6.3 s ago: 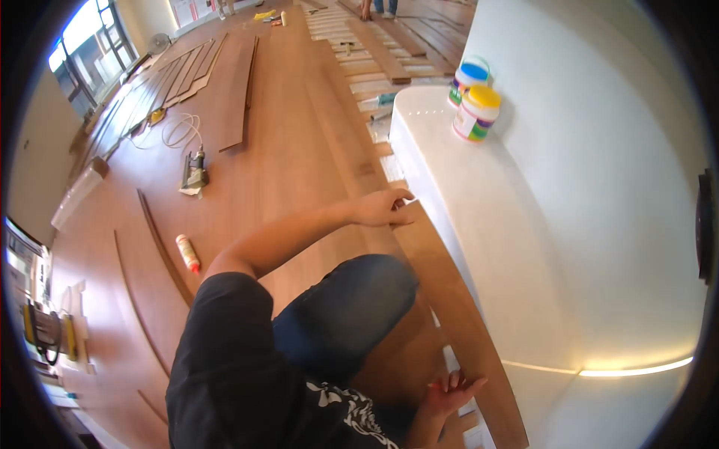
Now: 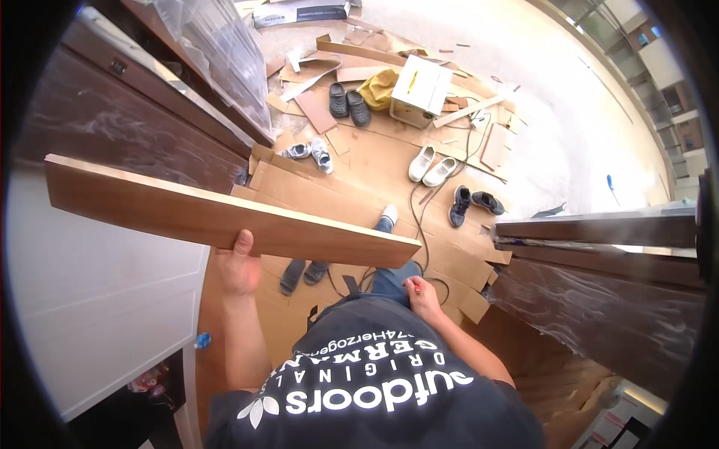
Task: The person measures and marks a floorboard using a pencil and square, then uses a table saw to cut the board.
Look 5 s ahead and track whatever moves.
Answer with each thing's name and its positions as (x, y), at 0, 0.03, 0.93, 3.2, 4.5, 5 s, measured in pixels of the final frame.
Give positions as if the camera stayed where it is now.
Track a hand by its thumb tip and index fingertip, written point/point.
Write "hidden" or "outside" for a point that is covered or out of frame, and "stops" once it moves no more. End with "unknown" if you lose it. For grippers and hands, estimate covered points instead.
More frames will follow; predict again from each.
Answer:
wooden floorboard: (238, 222) (249, 200) (370, 48) (378, 50) (383, 40) (356, 46)
red pencil: (416, 287) (415, 275) (414, 170) hidden (451, 262) (465, 247)
pair of white shoes: (431, 167) (431, 167) (431, 167) (511, 123) (440, 253) (448, 231)
left hand: (239, 234)/(231, 204) (261, 214)/(248, 187) (354, 32)/(354, 34) (365, 43)/(369, 44) (370, 39)/(372, 39) (337, 40)/(340, 40)
right hand: (416, 291)/(414, 295) (417, 278)/(415, 282) (407, 161)/(406, 172) (519, 130)/(517, 127) (438, 260)/(439, 260) (462, 239)/(461, 244)

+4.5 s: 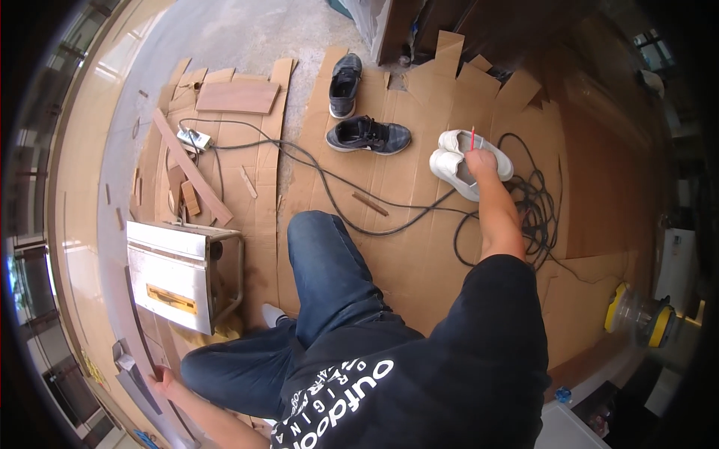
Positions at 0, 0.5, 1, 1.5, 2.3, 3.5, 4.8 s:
wooden floorboard: (137, 354) (167, 391) (183, 362) (188, 350) (164, 354) (173, 346) (165, 348)
red pencil: (473, 140) (465, 123) (131, 206) (121, 229) (162, 316) hidden (162, 314)
pair of white shoes: (466, 164) (435, 162) (352, 203) stops
left hand: (146, 376)/(144, 371) (176, 426)/(173, 419) (183, 394)/(181, 392) (190, 382)/(188, 380) (176, 372)/(173, 372) (180, 375)/(179, 373) (181, 375)/(179, 374)
right hand: (475, 164)/(474, 162) (449, 130)/(457, 129) (136, 219)/(131, 211) (122, 235)/(124, 224) (170, 323)/(157, 319) unknown

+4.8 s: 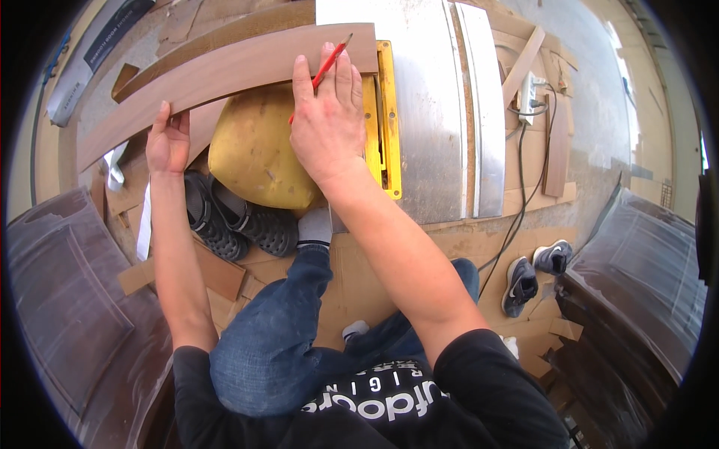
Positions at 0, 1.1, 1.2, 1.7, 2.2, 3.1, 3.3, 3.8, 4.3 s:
wooden floorboard: (219, 71) (220, 76) (221, 76) (221, 79) (220, 82) (219, 93) (218, 94) (219, 102) (219, 106)
red pencil: (321, 75) (322, 81) (323, 81) (323, 84) (323, 88) (325, 97) (325, 100) (325, 108) (325, 116)
right hand: (304, 98)/(308, 61) (305, 109)/(305, 64) (305, 109)/(305, 64) (306, 106)/(308, 69) (307, 112)/(307, 74) (309, 123)/(310, 83) (309, 125)/(310, 85) (312, 135)/(309, 89) (313, 143)/(309, 96)

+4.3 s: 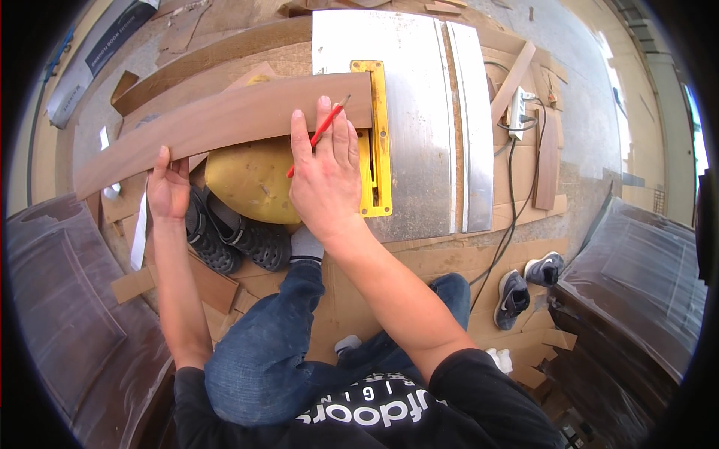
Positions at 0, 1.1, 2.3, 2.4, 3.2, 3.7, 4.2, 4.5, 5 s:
wooden floorboard: (217, 120) (217, 135) (218, 144) (218, 144) stops
red pencil: (319, 134) (320, 152) (320, 163) (320, 164) (320, 167) stops
left hand: (162, 152)/(163, 138) (164, 164)/(164, 149) (163, 172)/(164, 157) (163, 173)/(164, 157) (164, 174)/(162, 159) stops
right hand: (307, 160)/(304, 114) (309, 174)/(305, 129) unknown

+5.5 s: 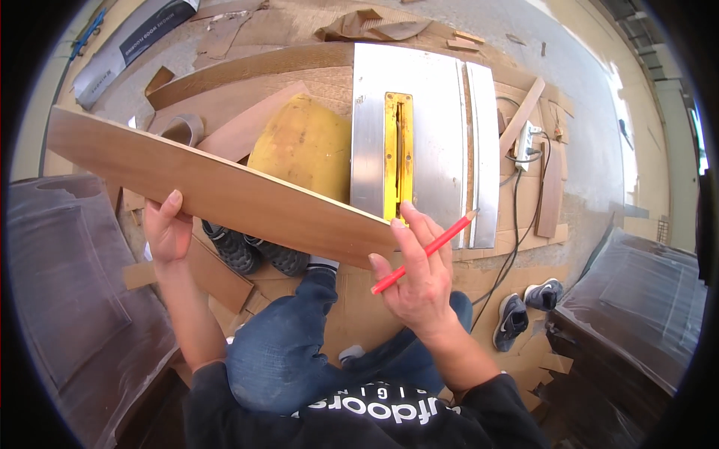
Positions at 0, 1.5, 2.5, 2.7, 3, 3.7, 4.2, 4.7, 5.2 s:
wooden floorboard: (213, 189) (368, 55) (340, 20) (368, 41) (370, 43) (373, 51) (388, 78) stops
red pencil: (426, 251) (493, 207) (484, 184) (497, 202) (495, 213) (497, 197) stops
table saw with yellow dust bag: (425, 143) (425, 143) (409, 148) (436, 146) (427, 154) stops
left hand: (177, 193)/(174, 163) (375, 77)/(344, 73) (325, 63)/(312, 71) (370, 67)/(341, 66) (376, 81)/(340, 78) (383, 68)/(354, 61) (382, 78)/(381, 73) (382, 79)/(382, 71) (383, 75)/(373, 68)
right hand: (375, 254)/(391, 218) (491, 192)/(488, 192) (475, 183)/(475, 192) (488, 189)/(487, 190) (485, 199)/(487, 193) (491, 185)/(490, 186) (492, 188)/(493, 192) stops

